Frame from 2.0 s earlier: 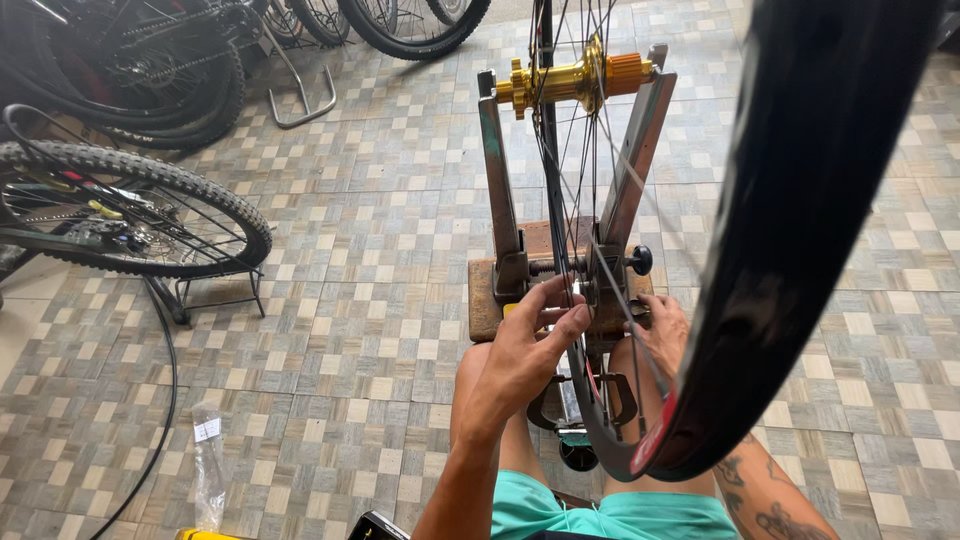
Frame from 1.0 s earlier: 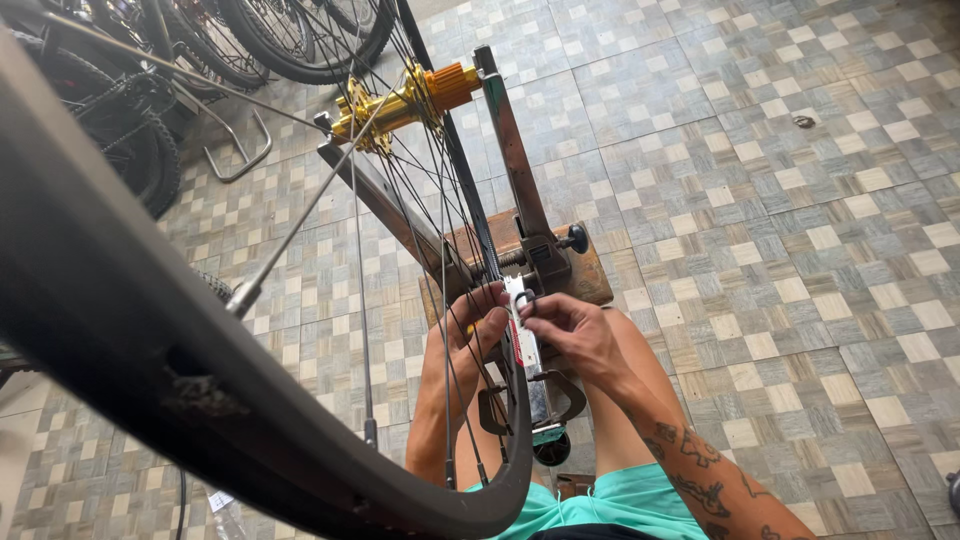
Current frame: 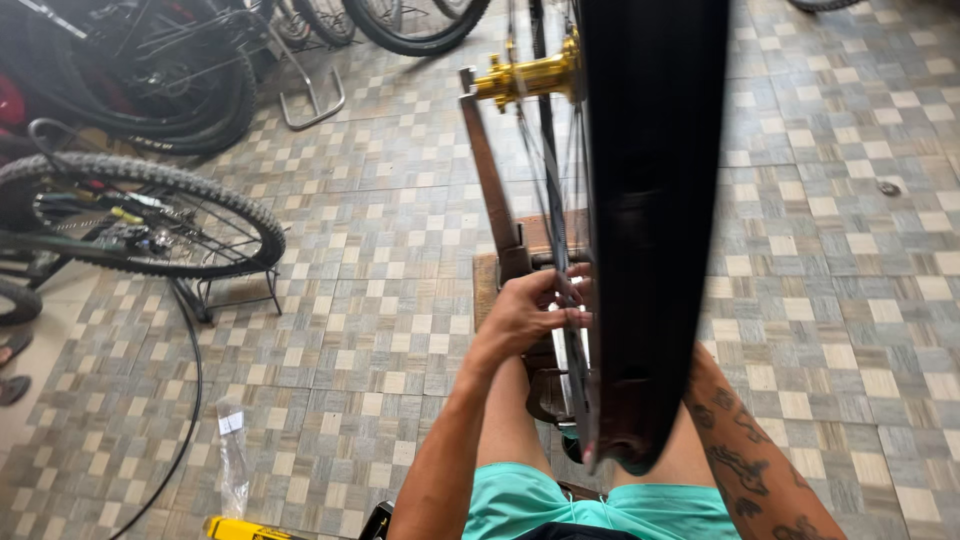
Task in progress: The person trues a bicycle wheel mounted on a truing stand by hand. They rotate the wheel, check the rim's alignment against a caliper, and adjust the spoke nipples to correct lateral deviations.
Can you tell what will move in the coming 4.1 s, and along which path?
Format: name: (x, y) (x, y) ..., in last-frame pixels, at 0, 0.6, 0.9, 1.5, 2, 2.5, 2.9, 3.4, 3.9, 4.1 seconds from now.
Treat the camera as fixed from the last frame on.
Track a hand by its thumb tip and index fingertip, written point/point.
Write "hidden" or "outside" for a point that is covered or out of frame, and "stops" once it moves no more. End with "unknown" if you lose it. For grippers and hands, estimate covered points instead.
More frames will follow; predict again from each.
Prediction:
black bicycle wheel with gold hub: (543, 77) (560, 61) (565, 63) (562, 63) (555, 59) (565, 59) stops
small black ring-shaped spoke wrench: (593, 315) (618, 320) (590, 327) (579, 312) (606, 306) (586, 327) (581, 314) (624, 278) (582, 324) (582, 323)
left hand: (581, 320)/(573, 303) (586, 300)/(578, 263) (588, 289)/(578, 250) (599, 321)/(565, 313) (562, 295)/(569, 249) (564, 289)/(549, 264) (591, 320)/(573, 312) (568, 286)/(567, 251) (583, 291)/(573, 251) (573, 298)/(558, 282)
right hand: (589, 318)/(580, 288) (612, 331)/(612, 316) (596, 341)/(597, 320) (589, 335)/(582, 294) (610, 313)/(608, 299) (595, 340)/(594, 298) (595, 336)/(586, 286) (630, 294)/(627, 283) (595, 339)/(592, 313) (591, 333)/(584, 297)

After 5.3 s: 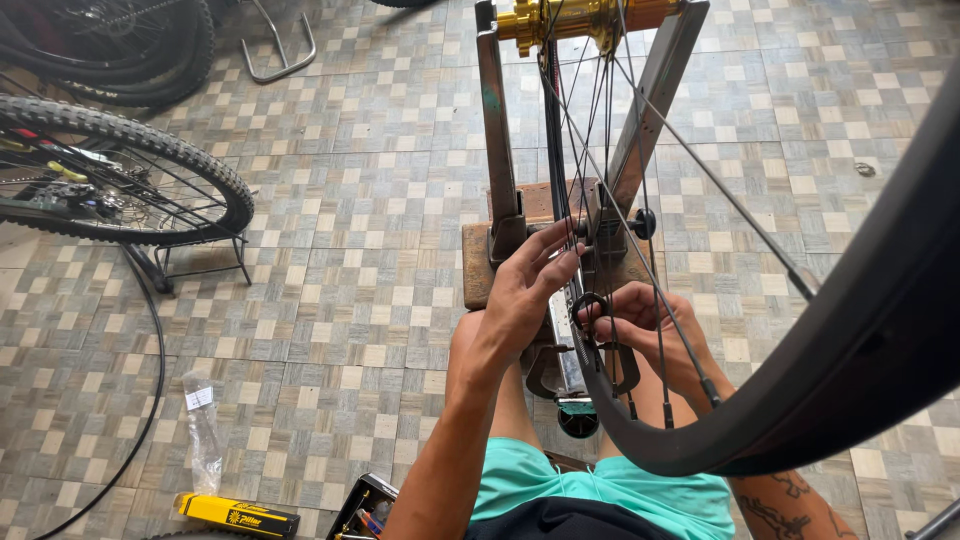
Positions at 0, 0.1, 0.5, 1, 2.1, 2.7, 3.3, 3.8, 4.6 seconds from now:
small black ring-shaped spoke wrench: (590, 312) (587, 312) (591, 300) (604, 284) (590, 299) (631, 254) (588, 300) (588, 294) (596, 310)
left hand: (571, 257)/(570, 223) (573, 255)/(569, 215) (590, 311)/(597, 290) (580, 268)/(577, 252) (589, 304)/(590, 293) (580, 282)/(572, 241) (588, 276)/(556, 257) (587, 306)/(586, 288) (592, 265)/(584, 228)
right hand: (603, 325)/(598, 311) (603, 326)/(599, 302) (597, 305)/(589, 273) (611, 288)/(613, 270) (597, 311)/(584, 269) (628, 282)/(631, 268) (595, 313)/(595, 270) (590, 307)/(585, 256) (610, 318)/(611, 297)

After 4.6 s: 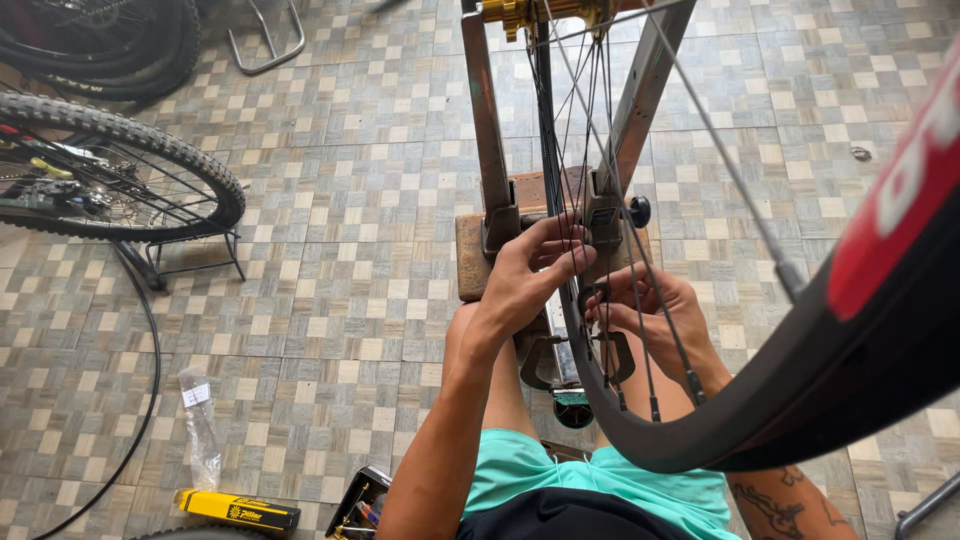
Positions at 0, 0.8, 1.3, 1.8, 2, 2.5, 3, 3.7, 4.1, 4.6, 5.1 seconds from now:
small black ring-shaped spoke wrench: (591, 301) (582, 289) (587, 269) (584, 302) (585, 298) (584, 293) (603, 278) (583, 299) (581, 290) (594, 265) (588, 297)
left hand: (587, 256)/(579, 218) (580, 297)/(590, 283) (580, 247)/(567, 241) (581, 266)/(569, 210) (581, 265)/(568, 209) (584, 301)/(591, 292) (555, 247)/(569, 235) (582, 254)/(564, 204) (578, 291)/(590, 286) (591, 256)/(575, 234) (573, 261)/(564, 211)
right hand: (606, 309)/(606, 288) (587, 299)/(579, 267) (595, 268)/(589, 256) (600, 315)/(600, 304) (596, 313)/(596, 299) (585, 304)/(576, 264) (611, 275)/(612, 261) (591, 320)/(592, 278) (582, 304)/(565, 263) (600, 275)/(593, 265) (601, 317)/(604, 301)

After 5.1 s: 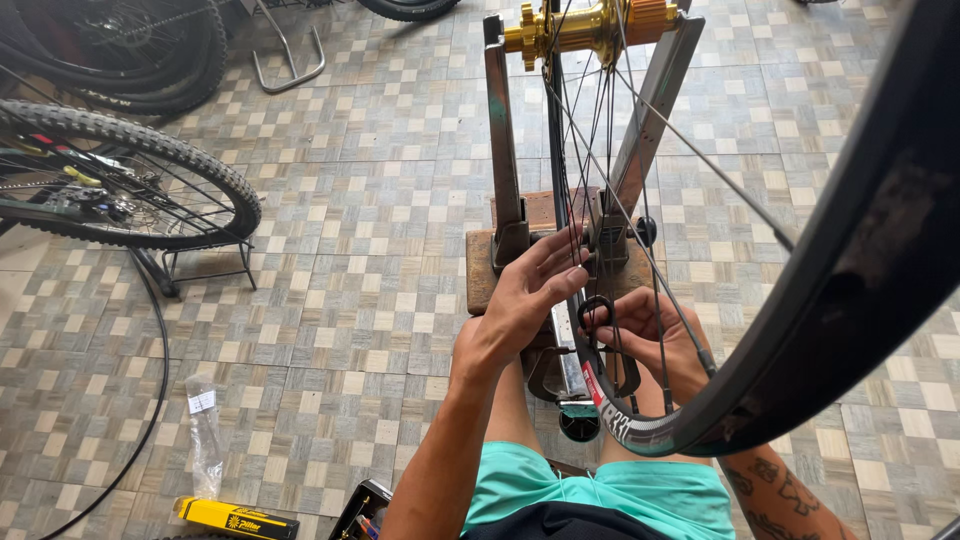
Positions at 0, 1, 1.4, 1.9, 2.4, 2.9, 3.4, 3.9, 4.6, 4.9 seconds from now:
black bicycle wheel with gold hub: (583, 30) (585, 21) (585, 25) (580, 33) (589, 39) (580, 35) (578, 34) (591, 39) (515, 48) (533, 36)
small black ring-shaped spoke wrench: (595, 312) (593, 291) (615, 307) (585, 307) (593, 304) (587, 295) (592, 311) (583, 298) (568, 287) (572, 294)
left hand: (582, 276)/(574, 228) (591, 272)/(581, 266) (597, 273)/(593, 246) (590, 264)/(583, 233) (587, 306)/(600, 298) (588, 271)/(574, 264) (596, 283)/(570, 223) (594, 272)/(558, 237) (556, 304)/(565, 292) (577, 294)/(541, 299)
right hand: (608, 332)/(611, 316) (600, 294)/(600, 277) (626, 323)/(621, 304) (599, 327)/(594, 300) (595, 316)/(580, 274) (601, 296)/(595, 283) (598, 323)/(604, 311) (595, 311)/(594, 280) (571, 309)/(557, 268) (583, 315)/(573, 281)

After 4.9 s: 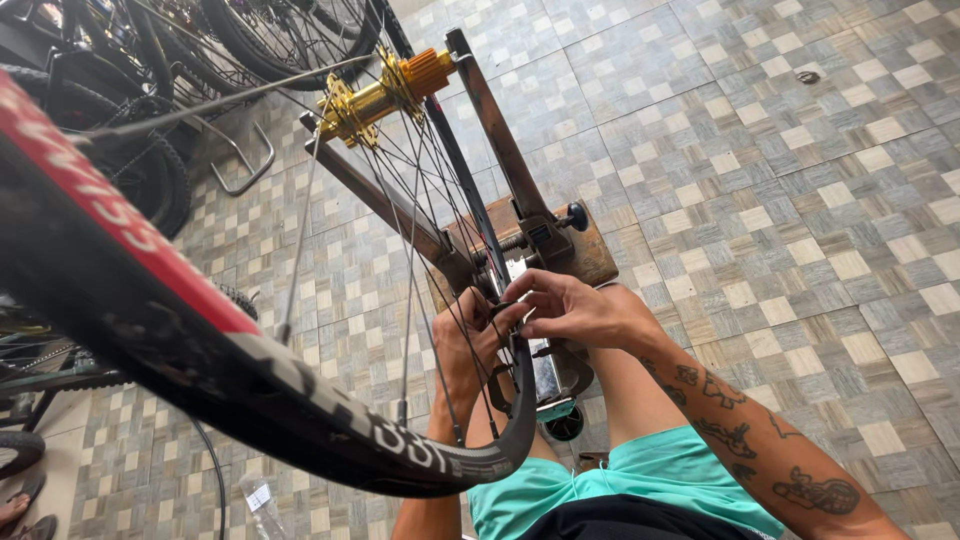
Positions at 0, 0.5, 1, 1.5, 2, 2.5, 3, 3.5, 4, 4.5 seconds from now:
black bicycle wheel with gold hub: (384, 98) (401, 95) (403, 90) (404, 92) (399, 94) (393, 91) (420, 77) (426, 79) stops
small black ring-shaped spoke wrench: (510, 314) (529, 317) (515, 330) (514, 317) (516, 281) (510, 339) (525, 320) (534, 318) (541, 309) (548, 331)
left hand: (518, 309)/(488, 324) (514, 300)/(505, 264) (507, 293)/(504, 263) (509, 333)/(516, 323) (459, 282)/(481, 275) (475, 311)/(467, 268) (492, 299)/(479, 260) (529, 328)/(537, 306) (531, 304)/(514, 298) (524, 294)/(510, 256)
right hand: (525, 331)/(508, 300) (541, 325)/(535, 312) (526, 345)/(517, 321) (522, 333)/(503, 301) (523, 296)/(519, 287) (530, 346)/(519, 336) (535, 333)/(525, 299) (541, 326)/(520, 295) (553, 317)/(543, 298) (554, 339)/(549, 314)

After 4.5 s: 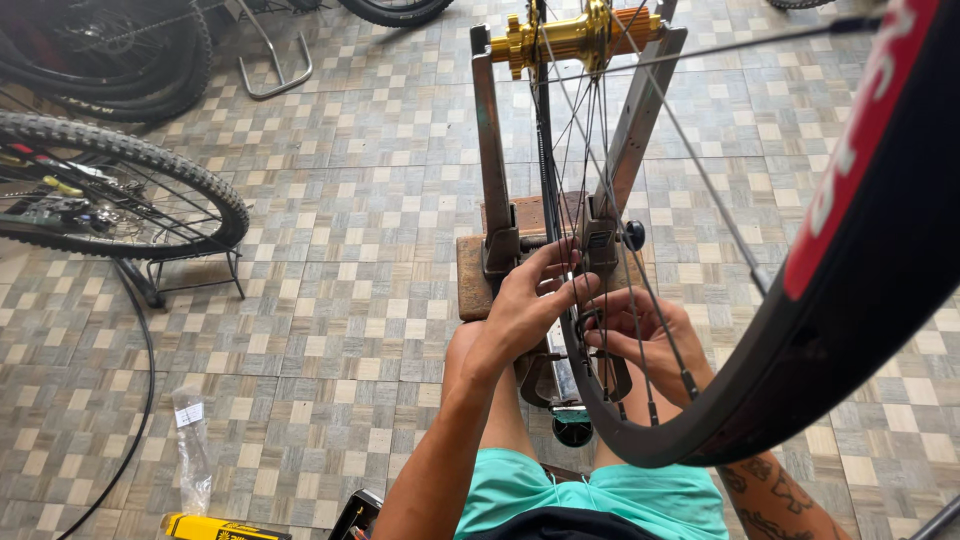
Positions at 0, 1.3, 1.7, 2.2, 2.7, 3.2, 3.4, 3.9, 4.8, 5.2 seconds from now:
small black ring-shaped spoke wrench: (591, 326) (585, 305) (637, 243) (635, 295) (631, 274) hidden hidden hidden hidden hidden
left hand: (592, 281)/(577, 243) (597, 299)/(563, 315) (522, 394)/(522, 348) (529, 464)/(540, 442) (497, 412)/(509, 401) (475, 385)/(486, 372) (462, 397)/(470, 385) (464, 387)/(473, 372) (491, 367)/(503, 357) (495, 376)/(507, 364)
right hand: (597, 335)/(597, 311) (595, 321)/(588, 303) (643, 251)/(647, 244) (637, 286)/(638, 280) (624, 275)/(624, 268) (626, 246)/(627, 240) (626, 233)/(626, 226) (639, 232)/(640, 210) (639, 211)/(634, 231) (634, 216)/(635, 235)

